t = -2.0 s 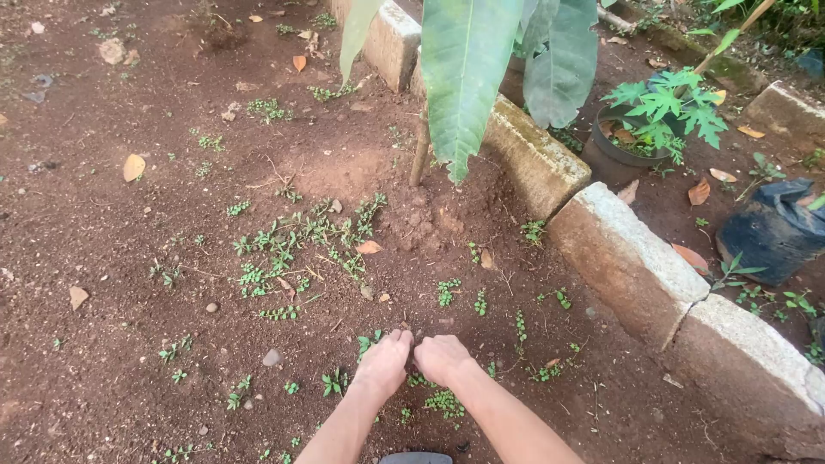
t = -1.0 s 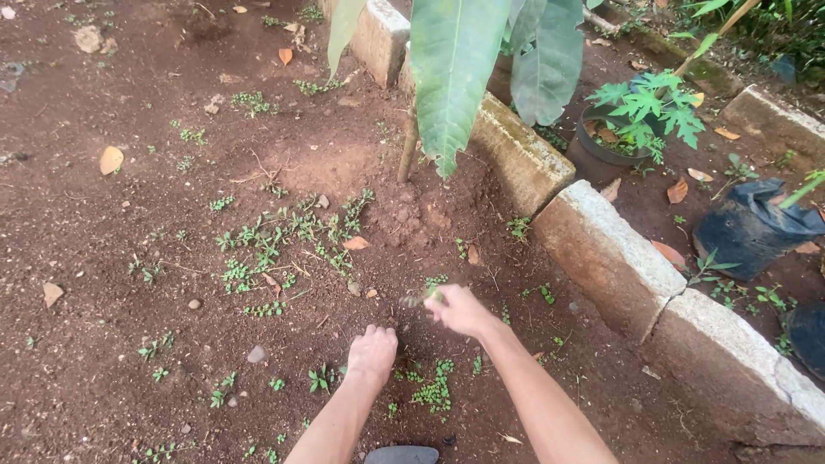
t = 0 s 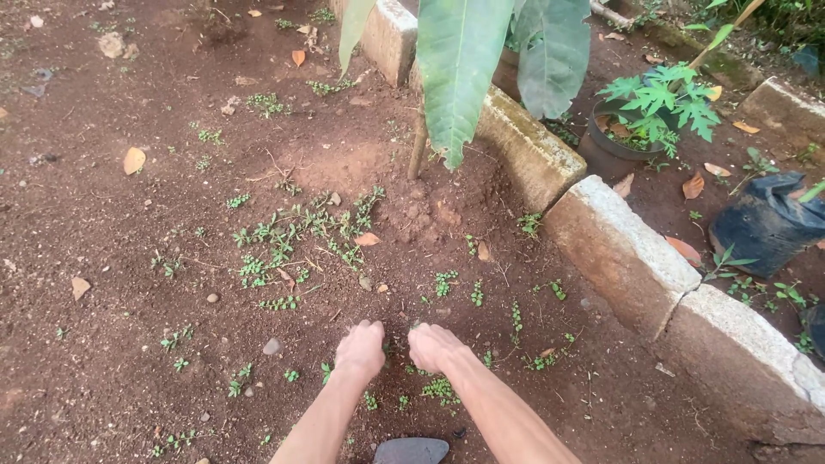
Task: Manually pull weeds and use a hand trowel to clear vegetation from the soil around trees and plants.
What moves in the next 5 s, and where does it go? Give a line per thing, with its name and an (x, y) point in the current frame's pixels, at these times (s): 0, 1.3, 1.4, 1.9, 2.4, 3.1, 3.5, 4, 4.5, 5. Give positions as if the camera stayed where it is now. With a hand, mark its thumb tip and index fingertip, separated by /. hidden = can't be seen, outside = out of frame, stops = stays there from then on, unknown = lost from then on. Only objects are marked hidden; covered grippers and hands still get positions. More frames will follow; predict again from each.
small-leaved weed clump: (440, 389) (440, 389) (440, 389) (440, 389) (440, 389) (440, 389) (432, 372) (422, 324) (389, 334) (389, 334)
broad-leaved weed sprig: (327, 371) (366, 317) stops
left hand: (371, 354)/(376, 336) (385, 353)/(390, 350) (385, 349)/(391, 347) (383, 315)/(387, 313) (398, 377)/(390, 366) (397, 372)/(395, 362) (393, 339)/(390, 342) (423, 379)/(408, 366) (426, 393)/(409, 377) (453, 396)/(424, 377)
right hand: (425, 351)/(431, 362) (410, 350)/(415, 356) (419, 351)/(418, 358) (403, 316)/(418, 325) (422, 378)/(438, 374) (430, 406)/(445, 377) (446, 382)/(453, 373) (427, 339)/(432, 347) (441, 380)/(467, 378) (446, 361)/(453, 374)

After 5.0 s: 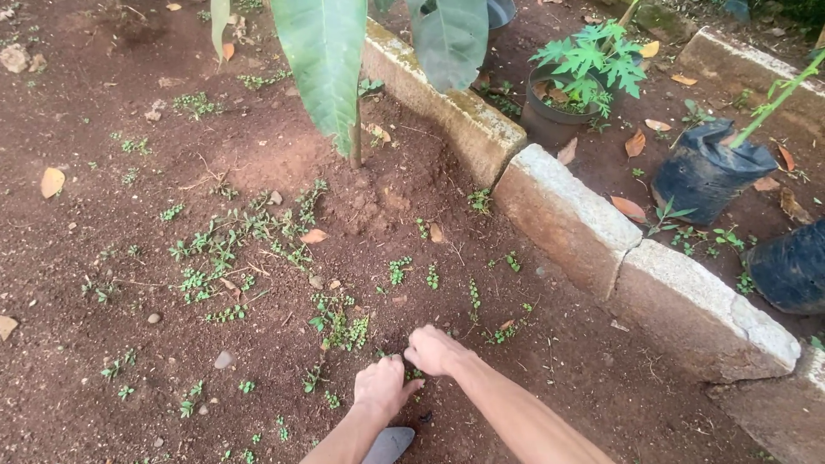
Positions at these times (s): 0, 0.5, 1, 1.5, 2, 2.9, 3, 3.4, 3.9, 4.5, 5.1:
left hand: (421, 384)/(392, 370) (405, 381)/(398, 377) (416, 396)/(392, 377) (405, 384)/(403, 371) (396, 368)/(386, 369) (413, 399)/(393, 376) (410, 403)/(393, 384) (405, 402)/(403, 392) (401, 387)/(391, 383) (394, 406)/(394, 398) (390, 400)/(386, 382)
right hand: (412, 351)/(421, 363) (404, 359)/(433, 357) (415, 355)/(423, 359) (444, 309)/(446, 325) (414, 351)/(431, 346) (416, 316)/(414, 328) (419, 312)/(421, 327) (431, 372)/(442, 373) (415, 383)/(436, 386) (419, 342)/(434, 359) (420, 399)/(428, 405)

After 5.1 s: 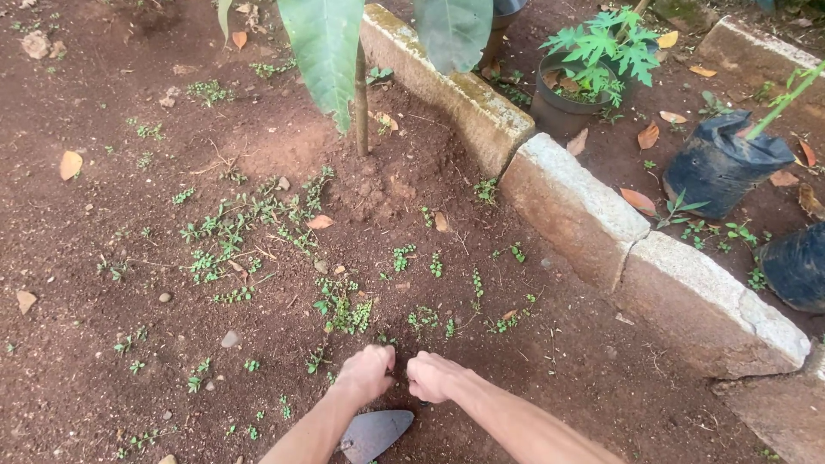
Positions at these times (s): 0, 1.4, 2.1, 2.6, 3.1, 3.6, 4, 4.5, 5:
left hand: (388, 385)/(385, 368) (425, 345)/(411, 333) (418, 336)/(433, 308) (406, 313)/(410, 304) (397, 323)/(393, 295) (404, 370)/(371, 354) (384, 330)/(370, 330) (378, 356)/(380, 323) (360, 335)/(373, 331)
right hand: (418, 385)/(426, 392) (450, 329)/(456, 340) (448, 333)/(451, 339) (456, 308)/(462, 315) (419, 329)/(430, 326) (424, 311)/(440, 318) (412, 339)/(427, 341) (423, 338)/(426, 348) (423, 320)/(429, 332)

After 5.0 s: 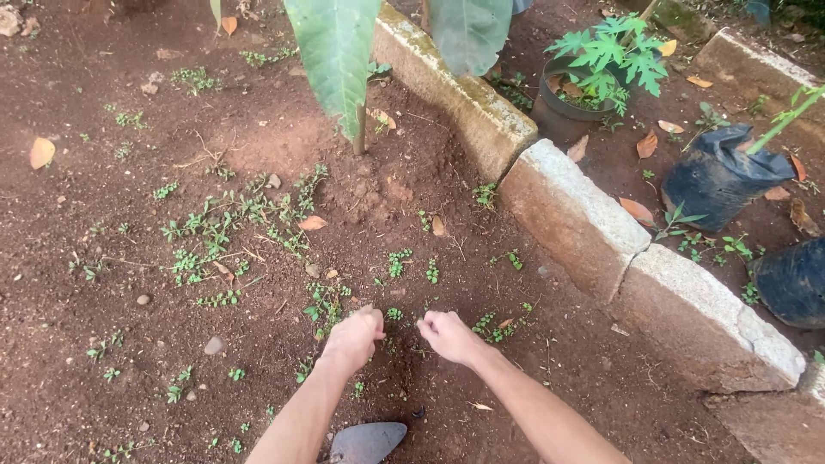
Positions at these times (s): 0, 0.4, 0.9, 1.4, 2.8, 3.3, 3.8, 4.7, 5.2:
tangled bunch of weeds: hidden hidden hidden hidden (357, 320) (338, 299) (348, 324) (270, 359) (270, 359)
left hand: (355, 340)/(369, 336) (362, 335)/(378, 319) (358, 338)/(369, 334) (356, 307)/(359, 305) (344, 338)/(338, 322) (345, 304)/(342, 306) (356, 324)/(357, 327) (361, 333)/(320, 344) (367, 334)/(362, 315)
right hand: (420, 325)/(426, 337) (412, 344)/(428, 346) (414, 299)/(415, 312) (385, 332)/(395, 335) (393, 271)/(389, 290) (363, 348)/(376, 346) (384, 299)/(389, 308) (393, 276)/(398, 291) (363, 318)/(369, 328)

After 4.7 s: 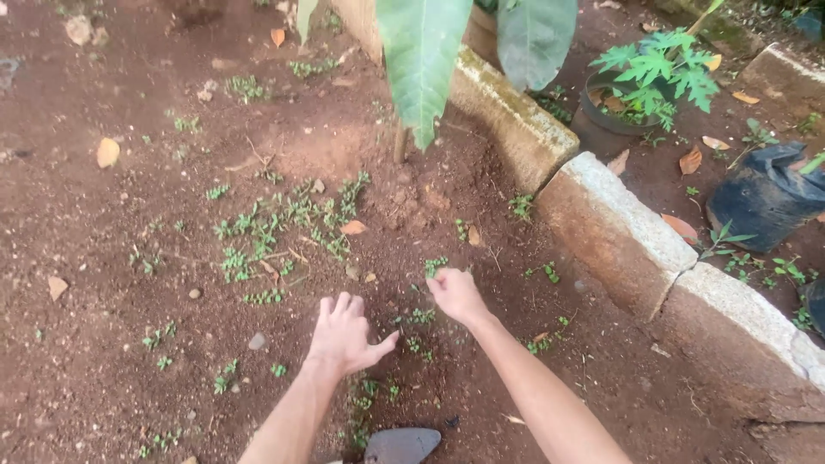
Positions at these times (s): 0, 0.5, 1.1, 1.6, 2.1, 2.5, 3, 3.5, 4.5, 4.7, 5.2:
left hand: (395, 340)/(353, 347) (398, 340)/(393, 320) (395, 363)/(389, 344) (401, 312)/(391, 311) (400, 303)/(394, 296) (406, 304)/(402, 285) (399, 296)/(400, 290) (412, 296)/(403, 282) (430, 280)/(430, 276) (422, 276)/(420, 276) (416, 290)/(420, 275)
right hand: (425, 283)/(429, 298) (394, 323)/(400, 334) (406, 345)/(411, 354) (415, 276)/(442, 278) (426, 271)/(437, 276) (429, 276)/(433, 283) (433, 263)/(441, 276) (427, 264)/(433, 273) (438, 251)/(439, 262) (447, 257)/(446, 278) (424, 249)/(450, 250)

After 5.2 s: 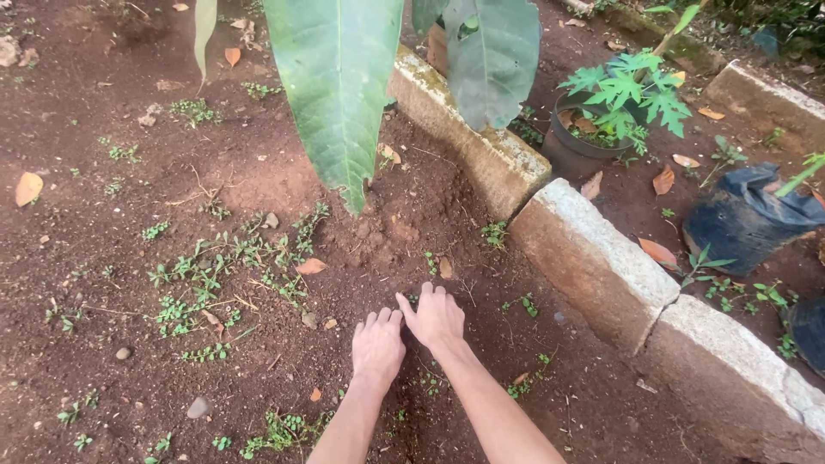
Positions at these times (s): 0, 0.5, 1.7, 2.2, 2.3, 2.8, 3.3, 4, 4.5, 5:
left hand: (393, 339)/(397, 321) (389, 327)/(383, 332) (409, 325)/(413, 323) (407, 327)/(413, 319) (409, 325)/(412, 321) (408, 331)/(413, 317) (413, 320)/(419, 317) (419, 320)/(424, 319) (408, 334)/(393, 331) (421, 360)/(418, 346)
right hand: (400, 294)/(429, 292) (423, 296)/(431, 296) (420, 290)/(431, 291) (440, 292)/(447, 292) (448, 288)/(453, 292) (468, 269)/(470, 281) (422, 298)/(429, 308) (425, 302)/(423, 316) (440, 295)/(455, 318) (450, 311)/(456, 319)

